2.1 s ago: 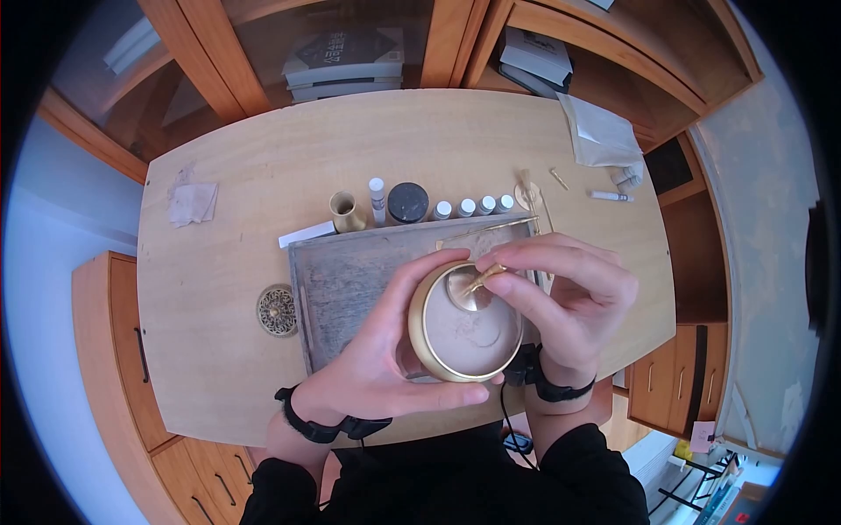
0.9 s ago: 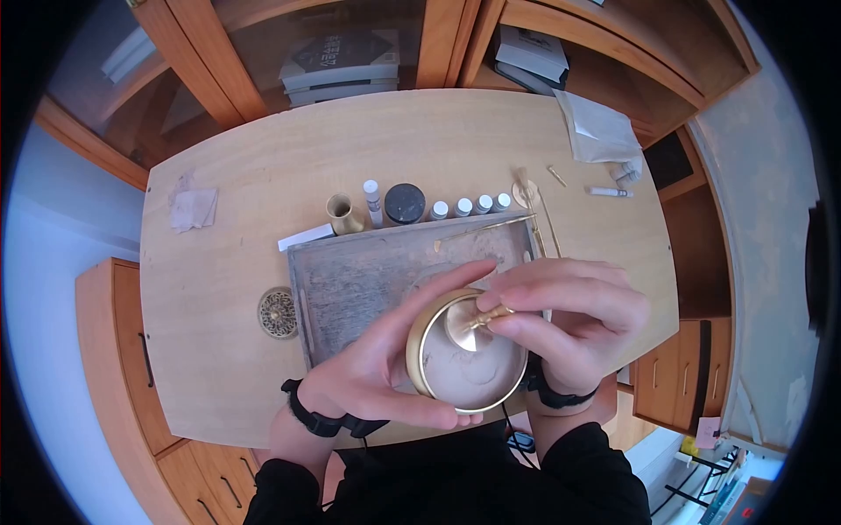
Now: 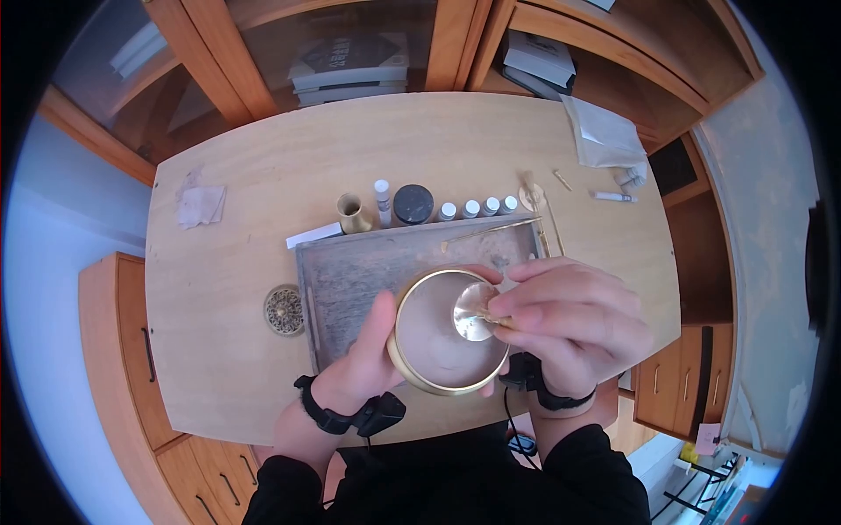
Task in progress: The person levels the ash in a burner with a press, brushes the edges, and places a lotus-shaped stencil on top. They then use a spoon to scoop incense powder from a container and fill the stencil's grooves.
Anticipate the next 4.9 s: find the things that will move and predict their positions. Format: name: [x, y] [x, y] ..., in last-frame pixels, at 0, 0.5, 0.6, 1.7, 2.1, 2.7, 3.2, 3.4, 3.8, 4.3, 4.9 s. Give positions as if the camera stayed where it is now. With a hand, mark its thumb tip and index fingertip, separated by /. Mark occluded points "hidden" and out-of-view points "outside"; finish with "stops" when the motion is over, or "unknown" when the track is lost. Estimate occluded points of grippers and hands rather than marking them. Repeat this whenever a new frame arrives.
round brass incense burner: [449, 331] [454, 335] [454, 336] [454, 345] [448, 336] [443, 337] [453, 345] [455, 348] [442, 335] [450, 335] [448, 331]
brass ash press: [480, 312] [450, 307] [449, 307] [459, 318] [462, 322] [459, 326] [437, 324] [439, 327] [479, 329] [460, 305] [483, 321]
left hand: [379, 292]/[485, 273] [366, 264]/[493, 300] [368, 264]/[495, 302] [383, 264]/[501, 316] [372, 260]/[495, 307] [373, 256]/[493, 321] [394, 262]/[497, 345] [395, 265]/[499, 346] [371, 257]/[495, 309] [372, 257]/[497, 312] [369, 256]/[497, 297]
right hand: [498, 335]/[513, 322] [474, 304]/[476, 279] [473, 304]/[475, 280] unknown

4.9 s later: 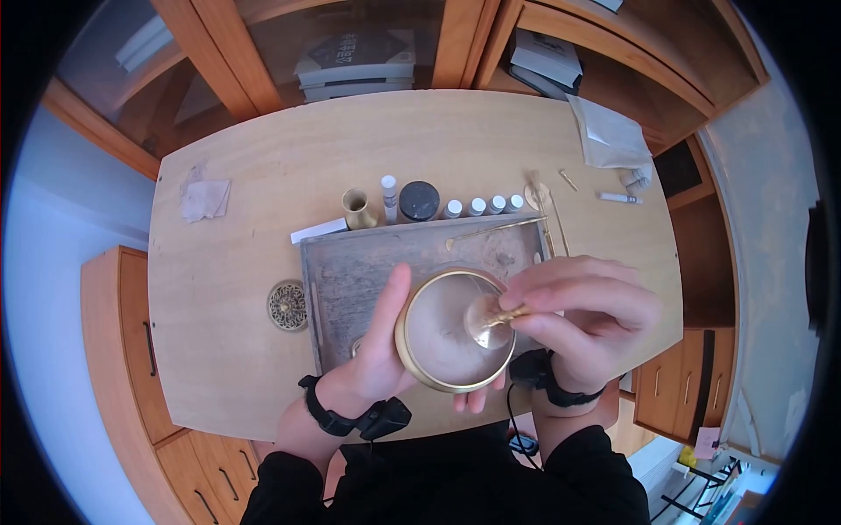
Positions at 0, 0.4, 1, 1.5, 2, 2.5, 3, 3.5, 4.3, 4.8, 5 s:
round brass incense burner: [455, 329] [463, 322] [470, 330] [463, 323] [463, 322] [475, 335] [486, 347] [474, 338] stops
brass ash press: [491, 320] [481, 309] [483, 303] [492, 305] [491, 311] [489, 314] [480, 318] [521, 324] [481, 325] [472, 328] [468, 322]
left hand: [376, 253]/[504, 296] [379, 260]/[505, 284] [389, 267]/[506, 283] [403, 264]/[498, 270] [380, 293]/[479, 248] [458, 413]/[487, 268] [467, 421]/[498, 280] [434, 366]/[494, 267] [398, 307]/[505, 281] [408, 301]/[500, 284] [403, 297]/[500, 282]
right hand: [513, 316]/[519, 296] [507, 315]/[510, 294] [509, 300]/[511, 278] [480, 382]/[515, 351] [514, 318]/[526, 294] [510, 308]/[518, 287] [500, 310]/[504, 288] [541, 323]/[552, 307] [508, 321]/[509, 303] [492, 332]/[495, 307] [492, 328]/[492, 301]

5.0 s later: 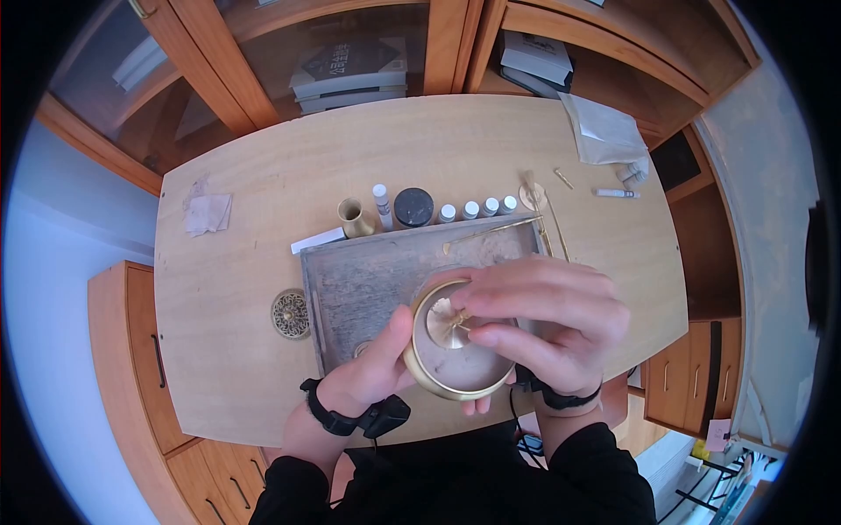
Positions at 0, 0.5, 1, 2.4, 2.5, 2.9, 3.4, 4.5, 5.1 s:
brass ash press: [452, 323] [452, 320] [453, 314] [467, 316] [467, 316] [460, 324] [454, 328] [472, 335] [465, 339]
left hand: [390, 301]/[490, 284] [356, 280]/[496, 307] [380, 283]/[505, 326] [351, 280]/[484, 285] [358, 282]/[482, 282] [377, 292]/[479, 280] [380, 294]/[485, 284] [383, 286]/[493, 294] [404, 290]/[482, 294]
right hand: [476, 327]/[473, 302] [473, 321]/[471, 295] [471, 313]/[475, 290] [483, 316]/[491, 294] [482, 316]/[491, 294] [478, 328]/[485, 306] [471, 333]/[480, 312] [491, 339]/[500, 317] unknown

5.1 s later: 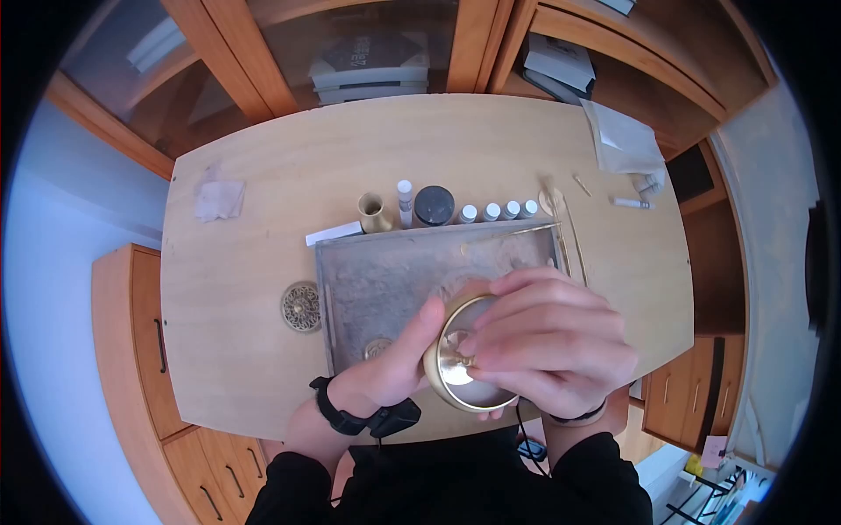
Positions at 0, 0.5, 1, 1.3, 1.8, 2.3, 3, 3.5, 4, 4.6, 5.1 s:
round brass incense burner: [477, 352] [466, 343] [463, 340] [468, 317] [478, 305] [464, 302] [471, 325] [467, 319] [468, 317] [472, 314] [460, 306]
brass ash press: [494, 346] [488, 349] [479, 352] [481, 321] [506, 309] [489, 291] [499, 309] [476, 328] [480, 326] [489, 307] [488, 318]
left hand: [428, 291]/[503, 298] [401, 280]/[508, 296] [384, 271]/[500, 283] [383, 280]/[494, 259] [428, 310]/[483, 234] [383, 270]/[481, 234] [408, 272]/[504, 264] [415, 269]/[497, 256] [413, 269]/[499, 256] [417, 282]/[490, 250] [397, 279]/[474, 233]

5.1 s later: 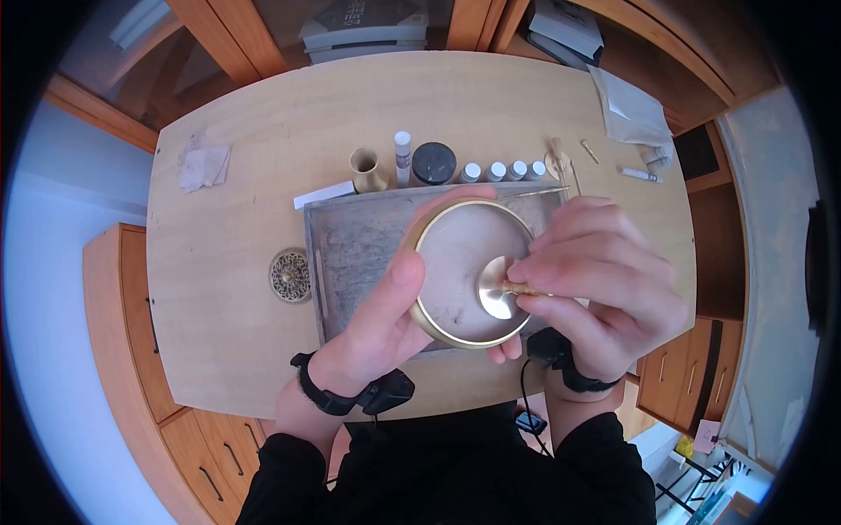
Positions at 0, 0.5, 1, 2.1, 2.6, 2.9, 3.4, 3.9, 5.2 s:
round brass incense burner: [470, 273] [468, 270] [464, 260] [480, 269] [490, 275] [492, 274] [495, 277] [497, 280] [492, 288]
brass ash press: [505, 287] [499, 296] [504, 286] [511, 244] [514, 240] [513, 241] [511, 241] hidden [521, 270]
left hand: [396, 238]/[484, 189] [393, 244]/[479, 185] [409, 272]/[461, 167] [431, 285]/[473, 180] [443, 294]/[482, 187] [450, 291]/[485, 189] [462, 294]/[488, 189] [464, 293]/[490, 193] [418, 246]/[508, 212]
right hand: [519, 307]/[536, 275] [516, 312]/[529, 281] [521, 303]/[538, 272] [533, 253]/[551, 223] [535, 249]/[554, 220] unknown

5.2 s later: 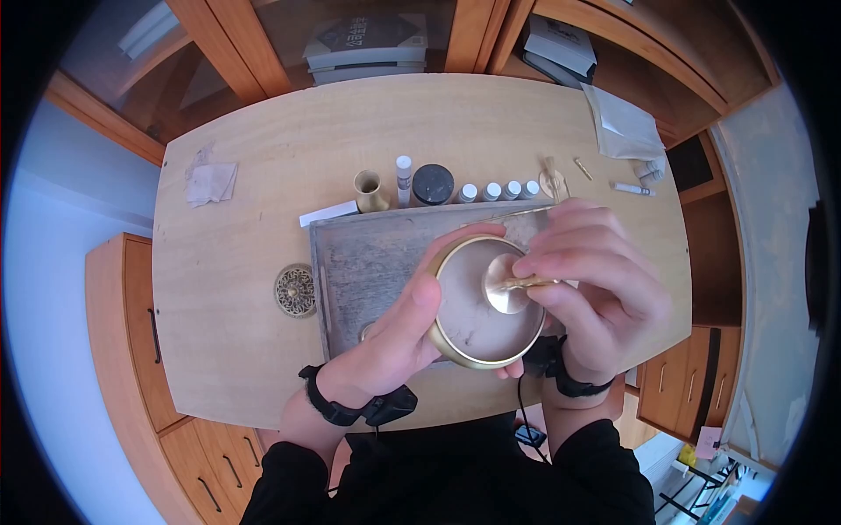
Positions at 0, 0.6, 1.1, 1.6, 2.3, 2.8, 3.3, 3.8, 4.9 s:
round brass incense burner: [485, 301] [484, 305] [491, 310] [496, 317] [498, 318] [499, 322] [499, 321] [460, 292] [490, 316]
brass ash press: [510, 283] [498, 291] [499, 287] [494, 289] [490, 293] [487, 296] [487, 301] [547, 284] [495, 283]
left hand: [418, 263]/[501, 231] [414, 267]/[500, 234] [424, 272]/[505, 241] [437, 284]/[508, 247] [444, 290]/[507, 250] [448, 295]/[507, 250] [450, 293]/[507, 252] [384, 225]/[500, 236] [491, 404]/[515, 252]
right hand: [530, 298]/[538, 264] [512, 297]/[521, 267] [514, 296]/[525, 266] [507, 296]/[519, 266] unknown

